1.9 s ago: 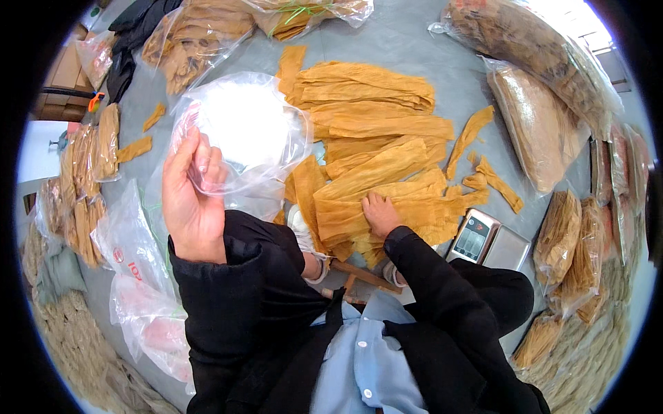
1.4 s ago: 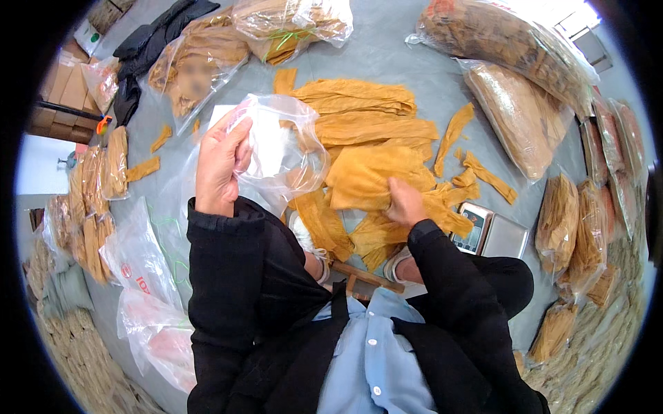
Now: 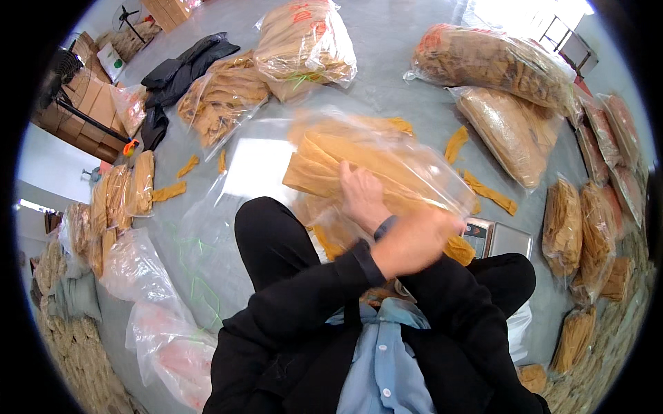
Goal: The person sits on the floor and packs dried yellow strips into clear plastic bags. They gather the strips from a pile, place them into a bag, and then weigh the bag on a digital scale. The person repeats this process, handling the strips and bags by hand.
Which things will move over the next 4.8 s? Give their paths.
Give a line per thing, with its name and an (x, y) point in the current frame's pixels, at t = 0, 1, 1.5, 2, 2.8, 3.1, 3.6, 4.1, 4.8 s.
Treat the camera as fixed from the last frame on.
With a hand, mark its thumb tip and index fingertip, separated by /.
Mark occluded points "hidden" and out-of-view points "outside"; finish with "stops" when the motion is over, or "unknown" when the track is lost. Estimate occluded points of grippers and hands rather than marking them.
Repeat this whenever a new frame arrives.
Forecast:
clear plastic bag: (368, 171) (290, 163) (291, 182) (294, 183) (293, 172) (280, 178) (281, 161) (287, 163) (290, 157)
bunch of dried yellow strips: (357, 171) (320, 151) (315, 156) (312, 153) (309, 149) (306, 149) (299, 147) (301, 145) (303, 139)
bunch of dried yellow strips: hidden (402, 236) (408, 239) (408, 234) (377, 167) (331, 181) (316, 164) (317, 162) (319, 158)
bunch of dried yellow strips: (373, 161) (373, 161) (373, 161) (373, 161) (373, 161) (373, 161) (373, 161) (383, 170) (381, 157)
left hand: (458, 226)/(454, 227) (246, 129)/(263, 128) (260, 145)/(266, 144) (263, 146)/(273, 143) (282, 160)/(287, 156) (302, 184)/(305, 185) (266, 174)/(269, 174) (250, 165)/(254, 165) (254, 160)/(259, 160)
right hand: (344, 186)/(351, 174) (412, 227)/(408, 208) (390, 243)/(384, 237) (394, 243)/(393, 240) (360, 174)/(348, 156) (299, 215)/(297, 214) (395, 173)/(397, 166) (408, 176)/(403, 181) (400, 168)/(400, 171)

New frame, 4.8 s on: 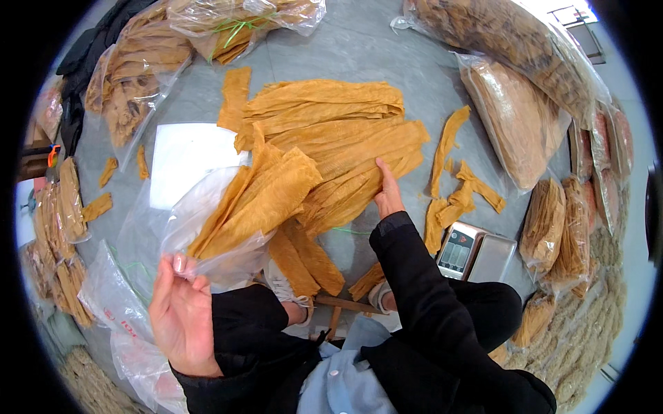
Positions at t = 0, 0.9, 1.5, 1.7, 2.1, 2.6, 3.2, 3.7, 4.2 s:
clear plastic bag: (215, 230) (208, 261) (221, 260) (223, 261) (219, 265) (226, 267) (204, 283) (216, 257) (208, 255)
bunch of dried yellow strips: (363, 174) (319, 256) (280, 225) (283, 238) (275, 247) (288, 307) (272, 295) (254, 266) (252, 261)
small bunch of dried yellow strips: (306, 259) (306, 259) (306, 259) (306, 259) (306, 259) (306, 259) (306, 259) (308, 241) (308, 262)
left hand: (161, 262)/(168, 259) (200, 262)/(203, 263) (297, 287)/(294, 288) (297, 294)/(298, 296) (260, 277)/(268, 284) (248, 271)/(257, 279) (148, 250)/(156, 245) (200, 255)/(190, 236) (204, 252)/(199, 246)
right hand: (378, 157)/(376, 157) (369, 202)/(362, 177) (237, 264)/(232, 257) (238, 270)/(234, 265) (260, 264)/(262, 261) (377, 212)/(377, 209) (343, 210)/(353, 190) (319, 247)/(335, 225) (304, 266)/(312, 251)

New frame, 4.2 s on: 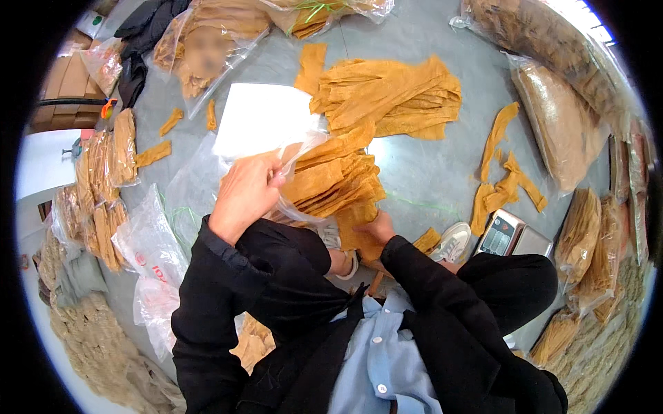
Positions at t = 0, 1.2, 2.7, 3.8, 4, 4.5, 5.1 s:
clear plastic bag: (280, 181) (310, 188) (314, 163) (295, 161) (300, 160) (315, 161) (315, 157)
small bunch of dried yellow strips: (358, 228) (378, 218) hidden hidden hidden hidden hidden
small bunch of dried yellow strips: (385, 98) (385, 98) (394, 121) (443, 120) (420, 154) (348, 147) hidden
large bunch of folded yellow strips: (368, 78) (368, 78) (368, 78) (368, 78) (368, 78) (368, 78) (385, 89)
left hand: (278, 177)/(272, 173) (382, 219)/(379, 221) (372, 213)/(373, 218) (328, 189)/(334, 193) (340, 188)/(342, 190) (387, 212)/(384, 211) (387, 209)/(384, 210)
right hand: (356, 228)/(364, 217) (407, 196)/(399, 170) (423, 122)/(424, 131) (444, 124)/(425, 96) (376, 175)/(369, 164) (424, 94)/(424, 73) (417, 137)/(423, 96)

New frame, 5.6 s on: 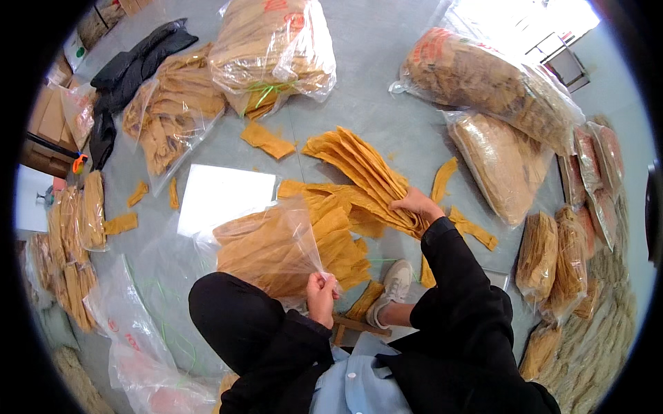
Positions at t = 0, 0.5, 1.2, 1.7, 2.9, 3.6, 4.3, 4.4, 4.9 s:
clear plastic bag: (267, 246) (284, 337) stops
large bunch of folded yellow strips: (368, 178) (388, 213) (334, 257) (342, 260) (357, 275) (375, 271) (357, 261) (348, 265) (331, 262)
left hand: (332, 276)/(330, 278) (355, 271)/(337, 250) (342, 301)/(344, 275) (347, 313)/(347, 281) (366, 321)/(361, 292) (376, 323)/(353, 286) (367, 315)/(351, 284) (360, 314)/(355, 288) (332, 321)/(350, 282)
right hand: (390, 204)/(390, 195) (392, 255)/(385, 242) (361, 318)/(351, 294) (373, 308)/(357, 297) (405, 304)/(408, 289) (421, 289)/(424, 289) (416, 300)/(421, 283) (407, 303)/(410, 285) (367, 329)/(376, 286)

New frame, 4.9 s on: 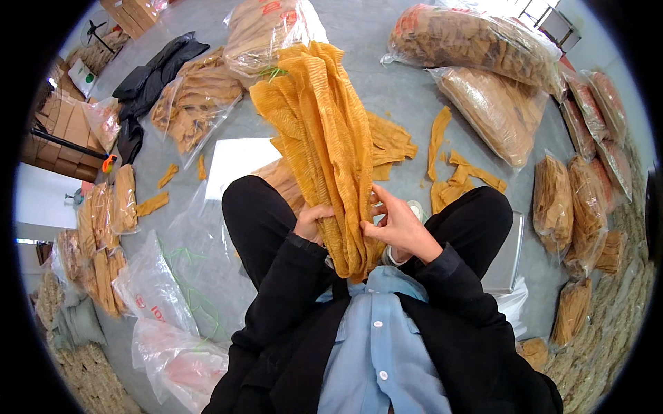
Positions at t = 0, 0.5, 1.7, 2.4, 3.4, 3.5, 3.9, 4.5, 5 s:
large bunch of folded yellow strips: (326, 160) (322, 173) (321, 182) (328, 184) (342, 165) (342, 163) (345, 163) (343, 175) (362, 174)
left hand: (331, 212)/(346, 183) (317, 211)/(348, 175) (307, 189)/(325, 170) (321, 186)/(328, 172) (333, 209)/(324, 166) (332, 209)/(322, 167) (339, 195)/(329, 172) (338, 191)/(351, 175) (336, 158)/(360, 158)
right hand: (364, 222)/(369, 183) (370, 218)/(377, 181) (345, 224)/(363, 172) (378, 212)/(362, 186) (383, 220)/(372, 186) (383, 220)/(373, 186) (386, 223)/(371, 190) (386, 202)/(378, 158) (366, 193)/(334, 185)

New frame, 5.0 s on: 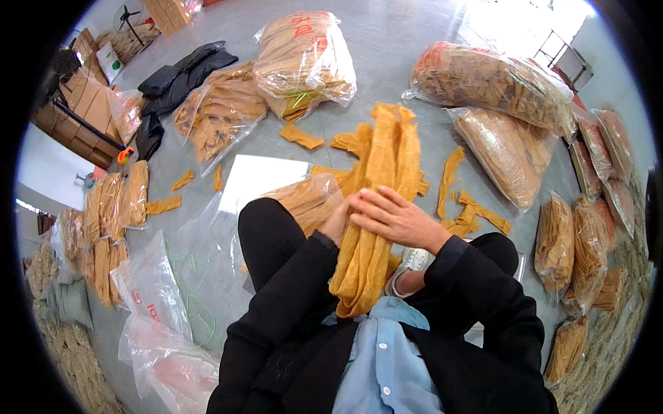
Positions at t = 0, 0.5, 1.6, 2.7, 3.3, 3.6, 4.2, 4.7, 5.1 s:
clear plastic bag: (306, 202) (306, 202) (292, 196) (307, 176) (316, 192) (316, 187) (316, 165) (311, 166) (313, 173)
large bunch of folded yellow strips: (378, 207) (413, 182) (330, 216) (321, 216) (326, 214) stops
small bunch of dried yellow strips: (334, 176) (334, 176) (334, 176) (334, 176) (350, 161) (354, 165) (358, 146) (383, 120) (404, 164)
left hand: (356, 189)/(378, 192) (388, 199)/(402, 217) (322, 232)/(323, 239) (333, 247)/(331, 256) (361, 281)/(352, 287) (364, 272)/(356, 277) (352, 251)/(350, 253) (337, 234)/(337, 237) (328, 230)/(329, 233)
right hand: (381, 225)/(353, 215) (417, 203)/(415, 185) (326, 243)/(322, 232) (366, 203)/(371, 202) (379, 200)/(378, 178) (383, 209)/(380, 190) (392, 192)/(390, 176) (462, 170)/(458, 151) (464, 211)/(453, 196)

